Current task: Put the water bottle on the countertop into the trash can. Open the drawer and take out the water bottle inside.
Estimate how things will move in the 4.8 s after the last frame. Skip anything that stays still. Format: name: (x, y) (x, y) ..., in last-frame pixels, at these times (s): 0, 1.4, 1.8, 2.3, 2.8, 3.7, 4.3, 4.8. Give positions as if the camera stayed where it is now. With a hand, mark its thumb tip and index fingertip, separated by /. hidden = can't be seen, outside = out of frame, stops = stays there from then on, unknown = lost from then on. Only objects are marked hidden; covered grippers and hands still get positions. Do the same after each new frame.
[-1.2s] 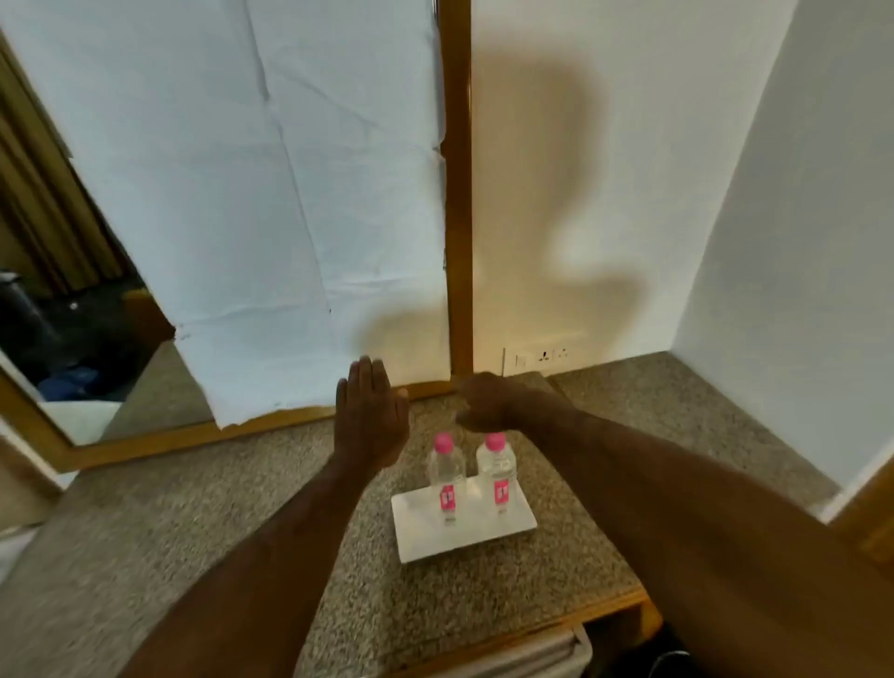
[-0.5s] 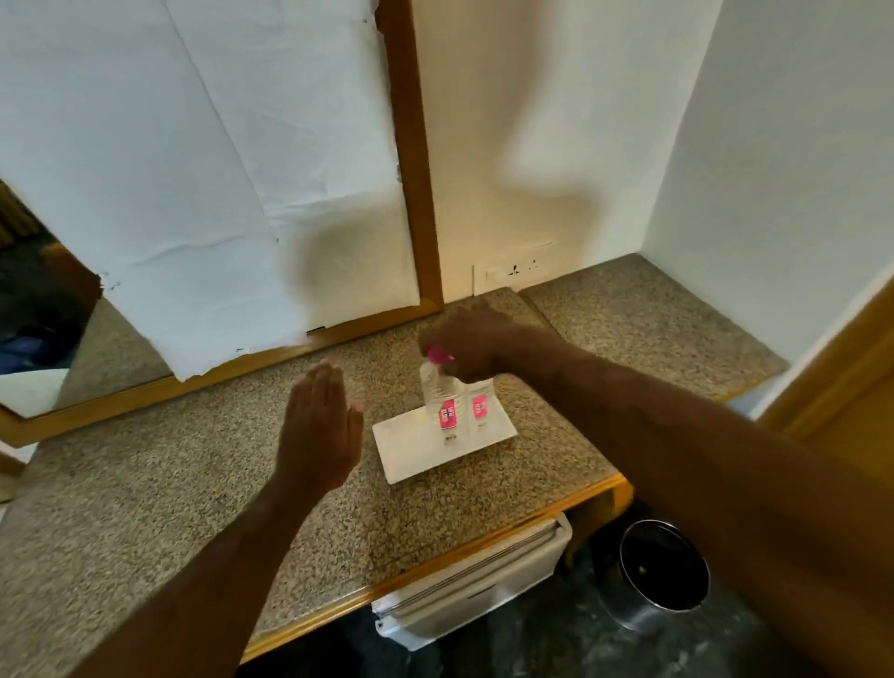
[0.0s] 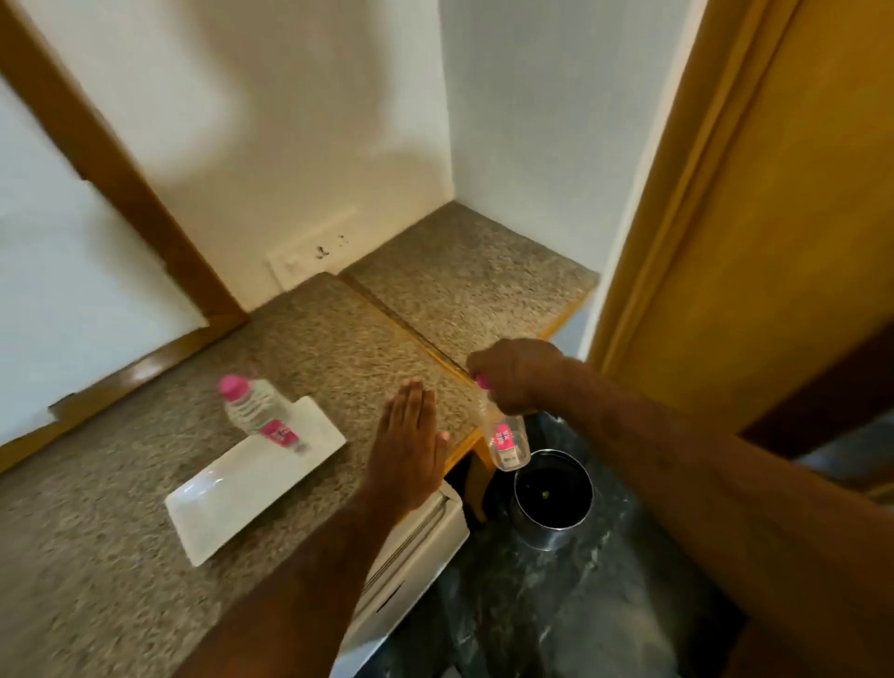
clear water bottle with pink cap: (501, 426) (545, 495) stops
white mini fridge door: (409, 570) (409, 570) (386, 576) (408, 606) (492, 603) (552, 576) stops
clear water bottle with pink cap: hidden hidden hidden hidden (465, 588) (472, 591) (476, 593) (463, 613)
clear water bottle with pink cap: hidden hidden hidden hidden (481, 605) (508, 569) (508, 604) (522, 616)
left hand: (442, 435)/(425, 399) (353, 645)/(327, 618) (345, 655)/(325, 629) outside (463, 654)/(451, 630) (478, 576)/(490, 560) (472, 604)/(474, 585) (463, 614)/(446, 601)
right hand: (497, 391)/(481, 376) (403, 613)/(394, 586) (369, 620)/(363, 592) (404, 666)/(402, 632) outside/(526, 649) (495, 595)/(501, 566) (521, 632)/(519, 609) (585, 552)/(546, 530)

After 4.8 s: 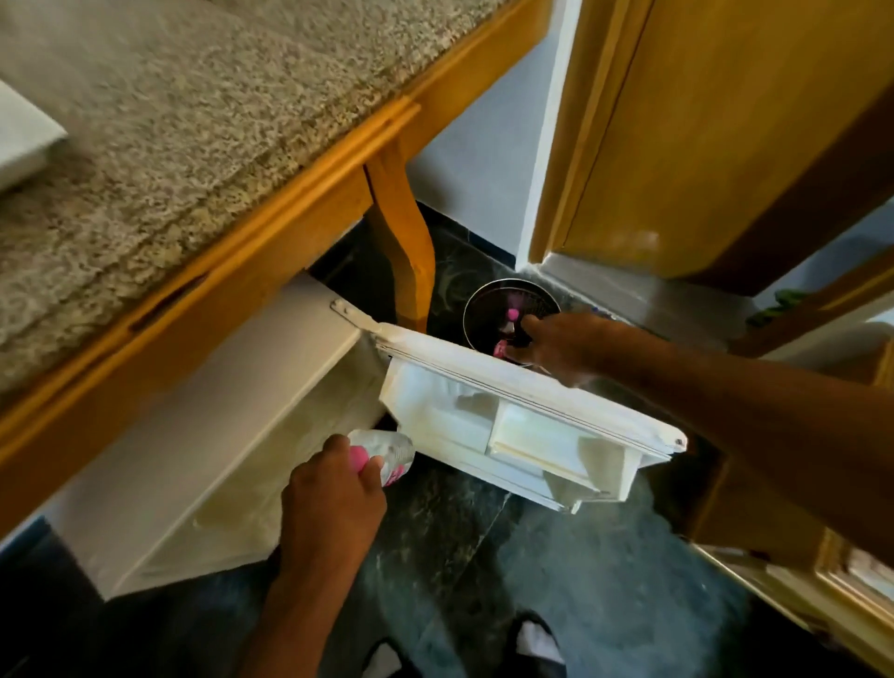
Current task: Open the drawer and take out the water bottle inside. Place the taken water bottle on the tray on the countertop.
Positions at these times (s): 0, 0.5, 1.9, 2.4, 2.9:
white mini fridge door: (514, 412) (450, 489) outside stops
clear water bottle with pink cap: (380, 457) (278, 576) hidden hidden outside
clear water bottle with pink cap: (475, 454) (495, 466) hidden hidden outside
left hand: (379, 458)/(354, 447) (269, 564)/(254, 570) unknown
right hand: (559, 365)/(503, 348) (476, 468)/(456, 444) unknown

